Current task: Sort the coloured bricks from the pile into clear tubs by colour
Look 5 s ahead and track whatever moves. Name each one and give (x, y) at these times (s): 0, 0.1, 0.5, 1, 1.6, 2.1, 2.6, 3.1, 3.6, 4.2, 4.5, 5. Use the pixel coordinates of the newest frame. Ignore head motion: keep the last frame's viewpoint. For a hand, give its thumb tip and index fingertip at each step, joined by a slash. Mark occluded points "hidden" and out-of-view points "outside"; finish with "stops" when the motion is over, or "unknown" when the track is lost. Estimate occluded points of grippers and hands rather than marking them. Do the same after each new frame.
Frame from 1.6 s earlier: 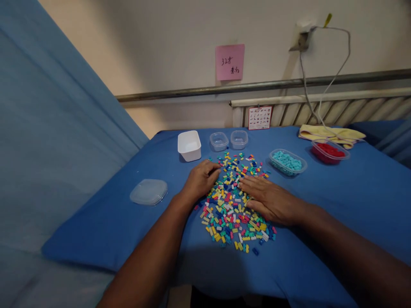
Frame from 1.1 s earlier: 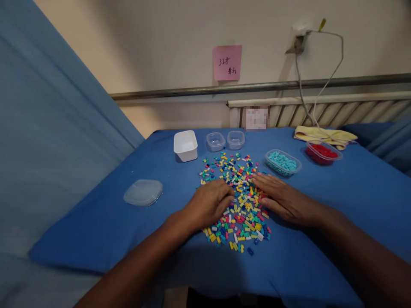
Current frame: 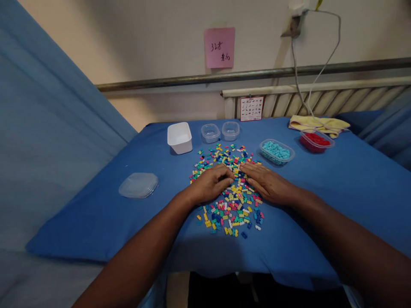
left hand: (233, 181)/(234, 184) (236, 188)/(237, 190) (197, 159)/(198, 155) (196, 155)/(196, 156) (203, 163)/(203, 159) (202, 160)/(201, 159) (194, 153)/(192, 157) (195, 154)/(193, 158) (197, 155)/(194, 154) (197, 157)/(197, 155) (198, 157)/(197, 155) (204, 161)/(205, 158)
right hand: (249, 182)/(238, 169) (249, 183)/(238, 169) (257, 177)/(245, 167) (253, 188)/(242, 182) (245, 203)/(232, 188) (233, 193)/(230, 172) (196, 203)/(194, 178) (222, 195)/(222, 172) (225, 239)/(217, 201) (238, 173)/(236, 164) (220, 202)/(213, 183) (219, 198)/(211, 191)

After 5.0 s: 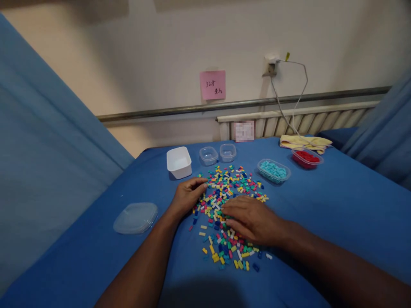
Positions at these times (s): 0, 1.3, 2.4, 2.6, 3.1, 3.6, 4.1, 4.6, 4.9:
clear tub of light blue bricks: (274, 171) (269, 166) (282, 157) (281, 157) (280, 155) (286, 160) stops
pile of mixed coloured bricks: (229, 212) (236, 211) (236, 211) (236, 211) (236, 211) (234, 216) (231, 219) (230, 222) (229, 222)
left hand: (209, 185)/(209, 182) (222, 191)/(222, 198) (202, 177)/(202, 176) (203, 177)/(203, 176) (202, 178)/(203, 177) (230, 213)/(226, 190) (227, 210)/(223, 190) (203, 183)/(203, 178) (200, 179)/(204, 178)
right hand: (229, 225)/(219, 217) (262, 172)/(259, 169) (280, 162)/(288, 155) (284, 164)/(285, 157) (282, 163)/(279, 155) (236, 214)/(232, 190) (236, 218)/(228, 194) (228, 184)/(223, 173) (216, 174)/(216, 169)

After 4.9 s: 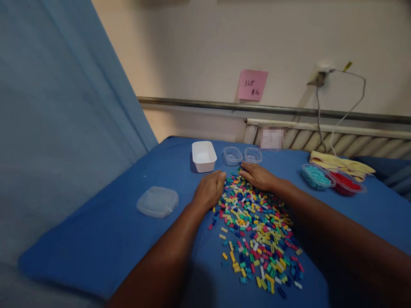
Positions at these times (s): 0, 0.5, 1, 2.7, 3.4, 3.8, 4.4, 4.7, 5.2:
clear plastic tub: (253, 156) (253, 156) (253, 156) (267, 165) (293, 181) stops
pile of mixed coloured bricks: (256, 228) (256, 230) (255, 231) (261, 229) (265, 227) (260, 222) (256, 222) (258, 221) (257, 216)
left hand: (226, 174)/(227, 175) (215, 167)/(220, 171) (219, 169)/(224, 173) (243, 198)/(241, 185) (269, 255)/(263, 218) (249, 228)/(243, 201) (266, 264)/(259, 223) (255, 268)/(249, 226) (260, 216)/(251, 198)
right hand: (240, 173)/(238, 168) (234, 175)/(230, 175) (227, 202)/(214, 186) (280, 177)/(272, 176) (293, 280)/(269, 228) (248, 247)/(237, 210) (278, 271)/(258, 226) outside/(266, 251) (287, 301)/(254, 245)

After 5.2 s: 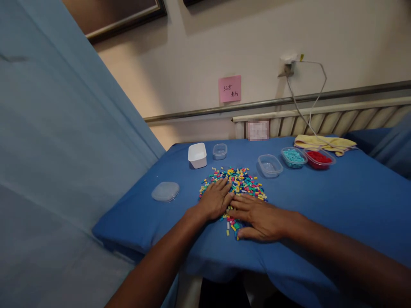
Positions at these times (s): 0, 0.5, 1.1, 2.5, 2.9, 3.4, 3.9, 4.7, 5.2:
small green brick: hidden hidden hidden hidden hidden hidden hidden (252, 186) (266, 165)
left hand: (233, 194)/(231, 183) (243, 188)/(237, 175) (253, 204)/(249, 187) (202, 159)/(206, 167) (201, 164)/(195, 175) (201, 163)/(195, 174) (202, 163)/(196, 173) stops
right hand: (238, 239)/(225, 212) (270, 184)/(263, 180) (262, 203)/(259, 205) (271, 184)/(267, 185) (270, 185)/(267, 185) (258, 183)/(255, 185) (261, 189)/(260, 191) (258, 188)/(258, 193) (267, 165)/(266, 164)

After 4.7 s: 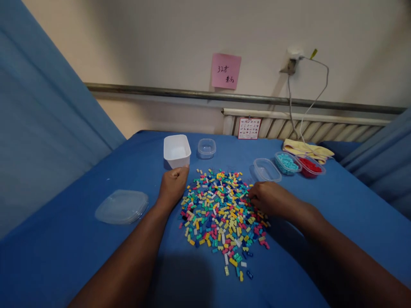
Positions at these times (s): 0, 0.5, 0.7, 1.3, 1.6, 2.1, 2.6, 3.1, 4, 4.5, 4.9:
small green brick: (250, 198) (270, 174) (274, 168) hidden hidden hidden hidden hidden hidden hidden hidden
small green brick: hidden hidden hidden hidden hidden hidden hidden (247, 204) (274, 163) hidden hidden
left hand: (188, 167)/(180, 182) (189, 167)/(181, 182) (190, 167)/(181, 182) (191, 167)/(181, 182) (191, 167)/(181, 181) (193, 168)/(182, 182) (193, 168)/(183, 182) (193, 168)/(184, 183) (194, 168)/(186, 183) (199, 171)/(189, 186) (202, 174)/(192, 188)
right hand: (257, 200)/(258, 208) (273, 175)/(269, 172) (278, 170)/(273, 166) (269, 178)/(267, 175) (263, 186)/(256, 185) (249, 201)/(243, 203) (252, 202)/(249, 206) (250, 204)/(252, 212) (279, 166)/(275, 163) (248, 191)/(241, 191) (249, 192)/(243, 193)

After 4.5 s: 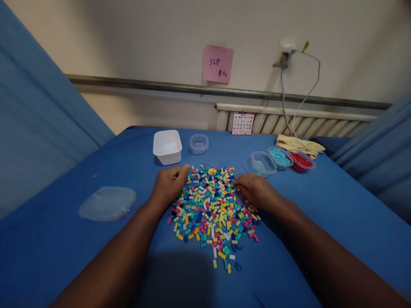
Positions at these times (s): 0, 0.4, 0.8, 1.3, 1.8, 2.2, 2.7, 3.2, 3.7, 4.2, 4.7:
small green brick: hidden hidden (235, 193) (236, 186) (263, 161) hidden hidden hidden hidden hidden hidden
small green brick: hidden hidden hidden hidden hidden hidden hidden hidden (231, 194) (233, 190) (262, 160)
right hand: (238, 186)/(231, 186) (240, 188)/(234, 189) (239, 190)/(238, 194) (237, 188)/(236, 191) (266, 160)/(264, 159) (242, 176)/(237, 174) (237, 184)/(231, 180) (236, 190)/(230, 193) (237, 193)/(233, 198) (237, 191)/(237, 196) (264, 161)/(262, 159)

